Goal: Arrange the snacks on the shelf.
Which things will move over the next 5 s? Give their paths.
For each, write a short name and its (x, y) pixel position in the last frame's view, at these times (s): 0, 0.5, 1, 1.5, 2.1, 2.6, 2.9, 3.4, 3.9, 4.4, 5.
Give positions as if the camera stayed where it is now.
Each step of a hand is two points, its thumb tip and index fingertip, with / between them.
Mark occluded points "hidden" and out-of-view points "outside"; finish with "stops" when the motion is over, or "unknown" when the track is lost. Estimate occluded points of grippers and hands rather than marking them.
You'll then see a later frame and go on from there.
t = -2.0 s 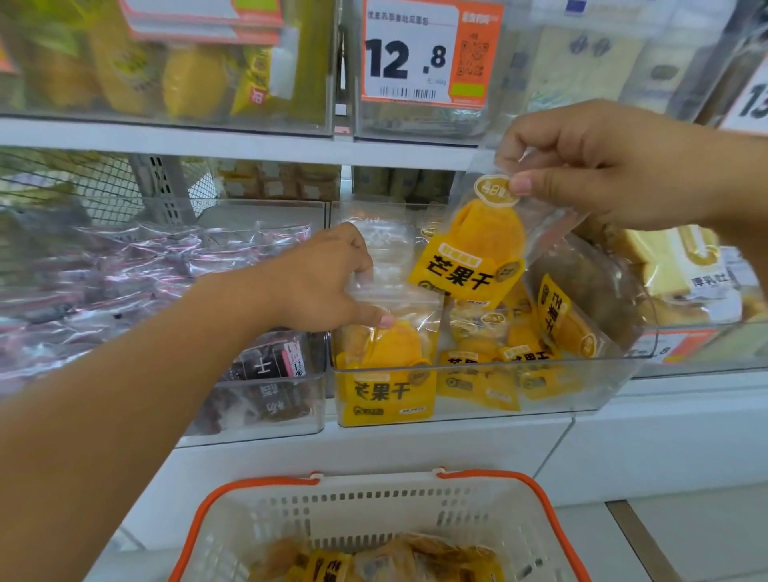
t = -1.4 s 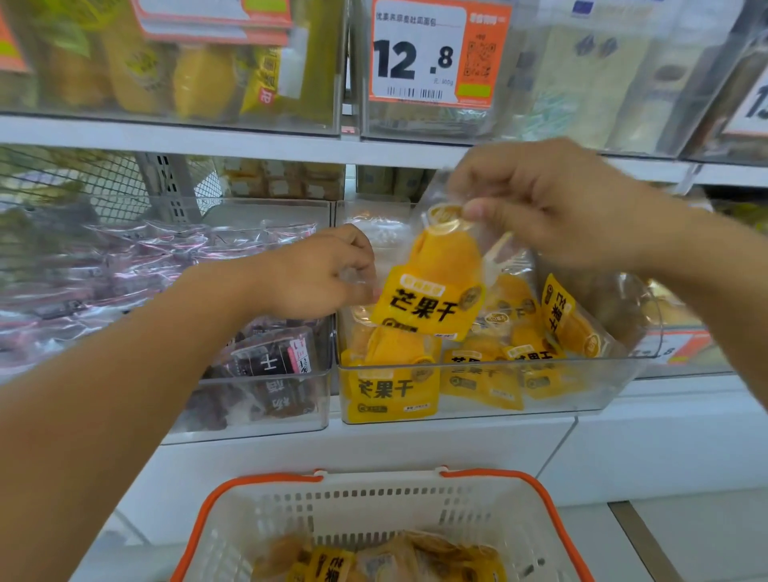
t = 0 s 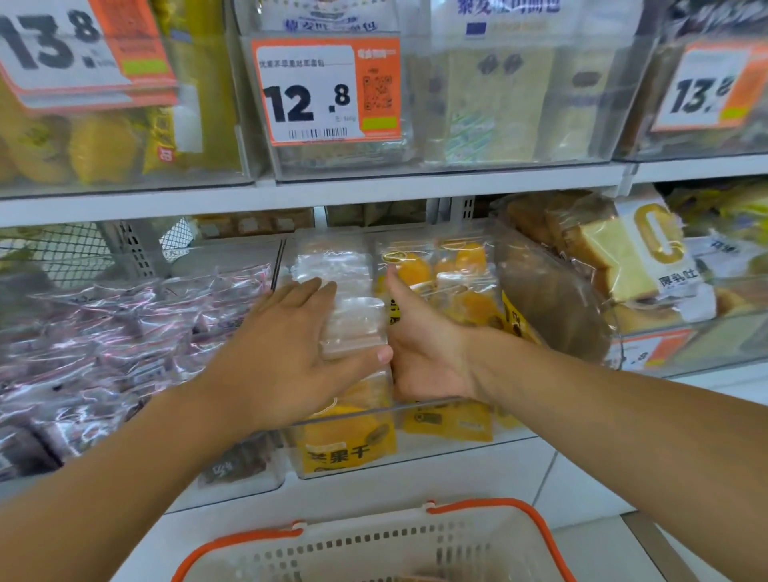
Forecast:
yellow dried mango packet: (518, 322) (518, 322) (518, 322) (518, 322) (518, 322) (518, 322) (518, 322) (518, 322) (518, 322) (518, 322) (531, 368)
yellow dried mango packet: hidden hidden (388, 369) (388, 369) (388, 369) (395, 369) (404, 359) (430, 299) (407, 264) (405, 299) (434, 302)
yellow dried mango packet: (466, 262) (466, 262) (456, 263) (449, 263) (444, 271) (463, 264) stops
left hand: (384, 353)/(339, 277) (392, 352)/(337, 274) (421, 301)/(374, 245) (406, 332)/(385, 229) (405, 343)/(384, 323) (405, 273)/(388, 271) (401, 347)/(352, 279) (390, 401)/(393, 282) (355, 416)/(375, 290) (404, 279)/(373, 243) (448, 290)/(412, 262)
right hand: (384, 262)/(331, 335) (368, 229)/(342, 277) (432, 283)/(445, 283) (468, 276)/(450, 240) (464, 260)/(458, 234) (398, 371)/(402, 370) (402, 344)/(404, 344) (453, 303)/(455, 311) (426, 265)/(424, 264) (432, 300)/(429, 305) (477, 338)/(501, 332)

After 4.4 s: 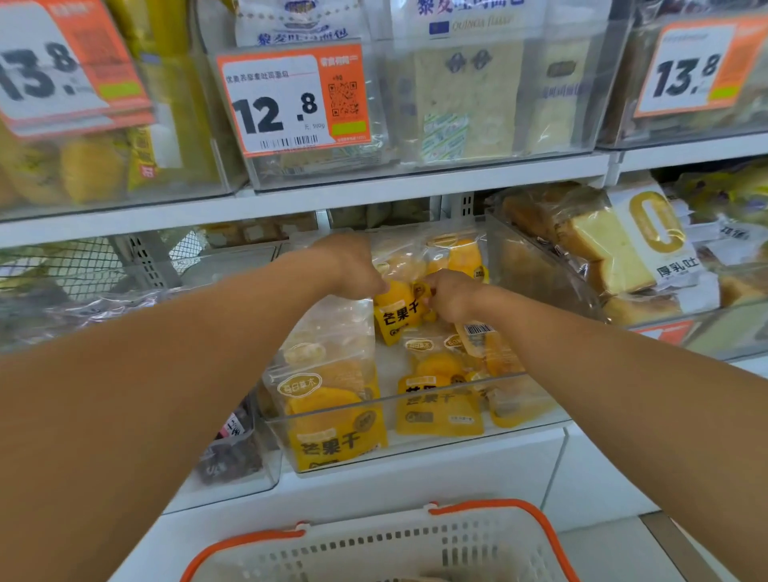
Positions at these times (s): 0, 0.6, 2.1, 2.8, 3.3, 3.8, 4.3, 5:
yellow dried mango packet: (504, 374) (517, 365) (329, 224) (312, 380) (333, 427) stops
yellow dried mango packet: (400, 300) (419, 302) (395, 300) (395, 300) (395, 300) (395, 300) (409, 298) (400, 289)
yellow dried mango packet: (458, 258) (458, 258) (458, 258) (458, 258) (458, 258) (458, 258) (458, 258) (451, 280)
left hand: (393, 280)/(364, 246) (428, 290)/(398, 263) (342, 295)/(340, 286) (330, 367)/(315, 343) (337, 408)/(307, 381) (352, 301)/(343, 262) (396, 286)/(380, 251) (397, 271)/(377, 249)
right hand: (428, 300)/(426, 305) (472, 336)/(496, 329) (390, 182)/(372, 208) (357, 383)/(371, 366) (358, 393)/(372, 396) (455, 295)/(462, 299) (417, 341)/(425, 305) (451, 283)/(441, 229)

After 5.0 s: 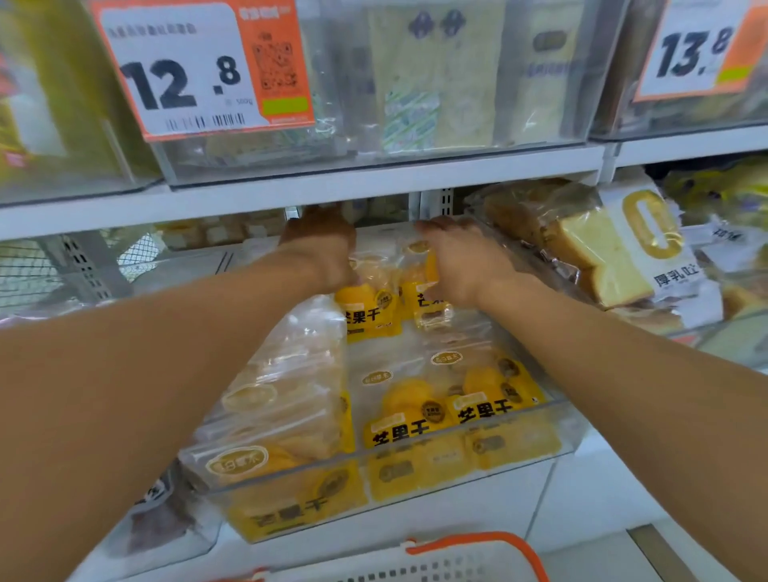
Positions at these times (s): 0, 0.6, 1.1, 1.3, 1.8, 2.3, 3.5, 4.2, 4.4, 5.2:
yellow dried mango packet: (427, 288) (432, 291) (430, 290) (431, 291) (438, 292) (433, 295) (382, 309) (381, 309) (381, 317) hidden
yellow dried mango packet: (492, 396) (492, 396) (492, 396) (492, 396) (492, 396) (492, 396) (492, 396) (492, 396) (489, 392) (385, 314)
left hand: (367, 279)/(345, 254) (362, 295)/(344, 235) (369, 290)/(348, 253) (374, 284)/(345, 257) (369, 274)/(342, 263) (350, 284)/(344, 249) (393, 263)/(378, 231) (366, 302)/(362, 231) (385, 313)/(387, 249) (369, 234)/(364, 234)
right hand: (427, 292)/(416, 232) (445, 267)/(435, 241) (448, 293)/(427, 228) (440, 276)/(427, 235) (444, 237)/(423, 216) (443, 275)/(435, 266) (381, 294)/(437, 236) (437, 376)/(468, 343) (451, 382)/(449, 337) (381, 301)/(397, 256)

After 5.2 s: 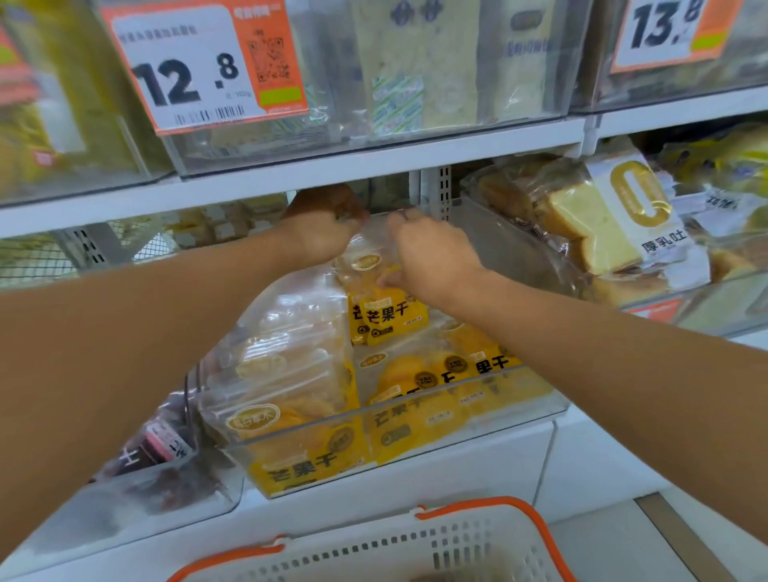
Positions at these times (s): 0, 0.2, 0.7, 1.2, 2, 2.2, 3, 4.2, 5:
yellow dried mango packet: (386, 294) (388, 294) (380, 297) (380, 297) (374, 300) (371, 301) hidden hidden hidden
yellow dried mango packet: (498, 366) (498, 366) (498, 366) (506, 364) (439, 300) (422, 286) (381, 306) (432, 327) hidden
small stack of yellow mango packets: (413, 396) (413, 396) (413, 396) (413, 396) (413, 396) (413, 396) (419, 400) (389, 332) (384, 333)
left hand: (367, 218)/(363, 218) (386, 284)/(369, 241) (366, 282)/(344, 262) (370, 279)/(344, 264) (372, 254)/(354, 253) (372, 242)/(358, 246) (374, 289)/(354, 250) (377, 310)/(382, 245) (379, 305)/(369, 264)
right hand: (382, 281)/(395, 238) (385, 305)/(426, 247) (462, 364)/(441, 296) (483, 344)/(487, 310) (430, 281)/(434, 259) (417, 269)/(424, 249) (392, 359)/(422, 324) (398, 310)/(398, 267) (381, 354)/(396, 311)

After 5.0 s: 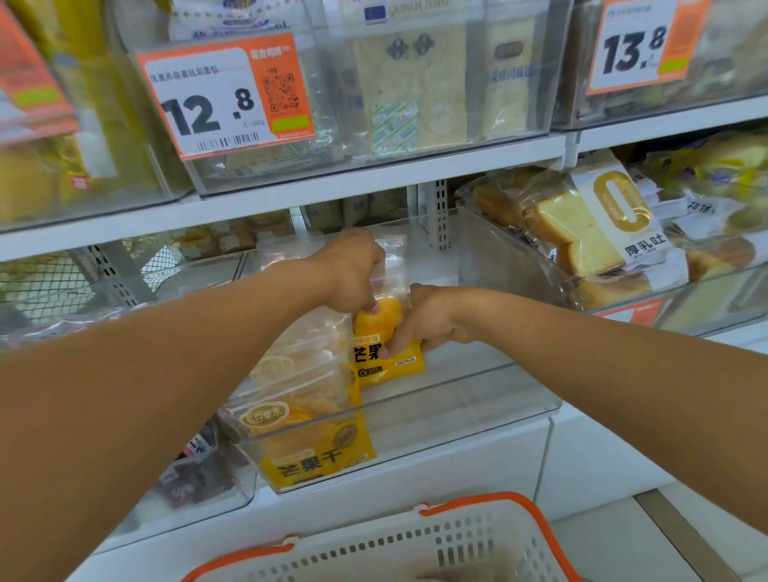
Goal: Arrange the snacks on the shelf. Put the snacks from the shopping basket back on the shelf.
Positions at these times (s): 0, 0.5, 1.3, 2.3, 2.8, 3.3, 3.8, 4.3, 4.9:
small stack of yellow mango packets: (386, 336) (385, 325) (385, 325) (384, 315) (382, 321) (384, 321) (402, 329) stops
left hand: (380, 310)/(371, 271) (382, 302)/(379, 274) (384, 320)/(355, 245) (355, 304)/(370, 250) (388, 307)/(371, 225) (387, 305)/(369, 226) (376, 348)/(371, 325) outside outside
right hand: (383, 356)/(397, 315) (379, 343)/(397, 298) (387, 347)/(386, 312) (383, 343)/(412, 279) (388, 346)/(402, 326) (388, 343)/(403, 293) (437, 352)/(474, 345) outside outside

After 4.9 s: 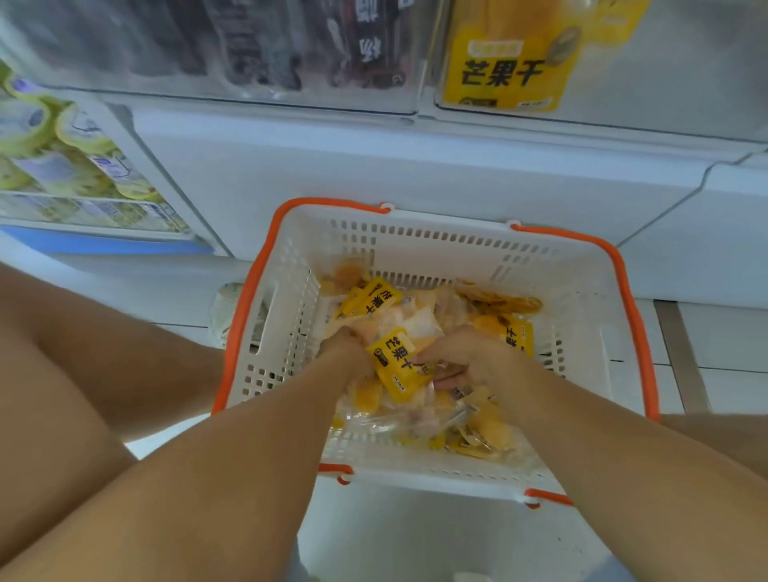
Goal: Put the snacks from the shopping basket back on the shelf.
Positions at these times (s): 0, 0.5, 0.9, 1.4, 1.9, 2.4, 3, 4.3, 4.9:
bunch of yellow mango packets: hidden (406, 377) (395, 313) (424, 348) (428, 342) (368, 303) (369, 317) (408, 304) (632, 205)
yellow dried mango packet: (402, 356) (452, 343) (474, 345) hidden hidden hidden hidden hidden hidden
left hand: (374, 370)/(353, 349) (393, 386)/(381, 366) (383, 294)/(383, 302) (432, 358)/(411, 318) (439, 341)/(409, 321) (375, 307)/(360, 287) (365, 321)/(344, 303) (403, 308)/(411, 307) (644, 261)/(646, 162)
right hand: (406, 366)/(425, 355) (467, 353)/(480, 343) (478, 337)/(498, 322) (456, 332)/(456, 333) (452, 382)/(477, 375) (439, 374)/(456, 372) (451, 300)/(454, 301) (459, 301)/(465, 279) (654, 245)/(626, 206)

